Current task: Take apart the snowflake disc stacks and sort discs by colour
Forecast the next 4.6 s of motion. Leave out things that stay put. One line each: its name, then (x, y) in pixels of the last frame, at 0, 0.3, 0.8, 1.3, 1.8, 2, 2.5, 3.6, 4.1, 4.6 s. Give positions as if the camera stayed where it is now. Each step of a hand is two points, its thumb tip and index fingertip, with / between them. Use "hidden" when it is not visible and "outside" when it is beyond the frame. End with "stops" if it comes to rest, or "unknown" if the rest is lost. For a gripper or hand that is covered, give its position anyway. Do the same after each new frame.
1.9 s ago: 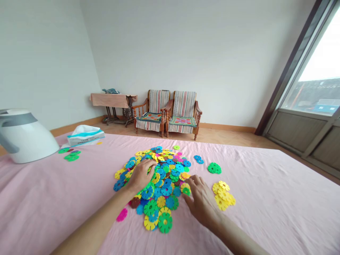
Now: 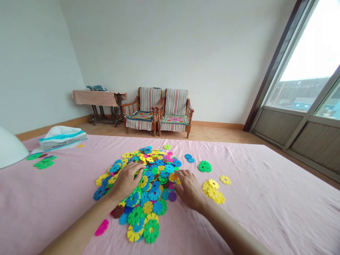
yellow snowflake disc: (174, 178) (173, 180) (174, 188) (179, 189) (185, 191) (187, 188) (191, 180) (228, 210) stops
green snowflake disc: (151, 230) (151, 230) (151, 230) (151, 230) (151, 230) (151, 230) (151, 230) (151, 230) (158, 214) (205, 166)
right hand: (174, 184)/(173, 174) (170, 184)/(172, 181) (172, 191)/(170, 183) (178, 182)/(173, 184) (185, 199)/(183, 189) (185, 188)/(183, 188) (194, 175)/(190, 177) (160, 227)/(154, 212) (163, 213)/(160, 216) (209, 163)/(207, 158)

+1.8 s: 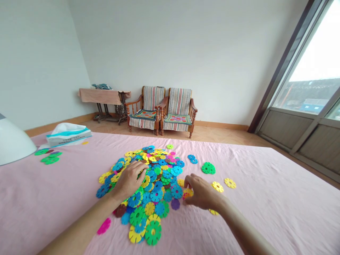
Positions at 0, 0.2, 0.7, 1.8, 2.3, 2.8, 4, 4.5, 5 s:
yellow snowflake disc: (188, 193) (190, 190) (195, 182) (233, 216) stops
green snowflake disc: (153, 232) (153, 232) (153, 232) (153, 232) (160, 215) (209, 168) stops
left hand: (146, 169)/(150, 169) (146, 169)/(150, 170) (146, 169)/(150, 170) (146, 170)/(150, 170) (146, 169)/(150, 170) (146, 169)/(150, 170) (146, 170)/(150, 171) (149, 171)/(153, 172) (169, 181)/(171, 176)
right hand: (188, 201)/(187, 190) (188, 190)/(186, 190) (198, 177)/(194, 179) (162, 229)/(156, 213) (166, 215)/(162, 218) (213, 165)/(211, 159) (170, 189)/(168, 174) (185, 169)/(181, 174) (183, 172)/(180, 175)

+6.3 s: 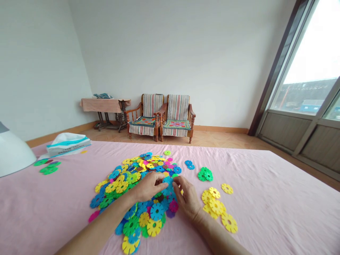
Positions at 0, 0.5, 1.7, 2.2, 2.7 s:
light blue snowflake disc: (168, 185) (166, 183) (166, 181) (160, 181) (161, 180)
blue snowflake disc: hidden (168, 203) (168, 203) (166, 206) (174, 197)
left hand: (168, 185)/(160, 188) (168, 179)/(167, 177) (167, 178)/(166, 177) (163, 178)/(159, 176) (163, 176)/(158, 176)
right hand: (175, 184)/(172, 185) (180, 181)/(176, 182) (180, 185)/(173, 182) (168, 210)/(163, 201) (171, 199)/(170, 192)

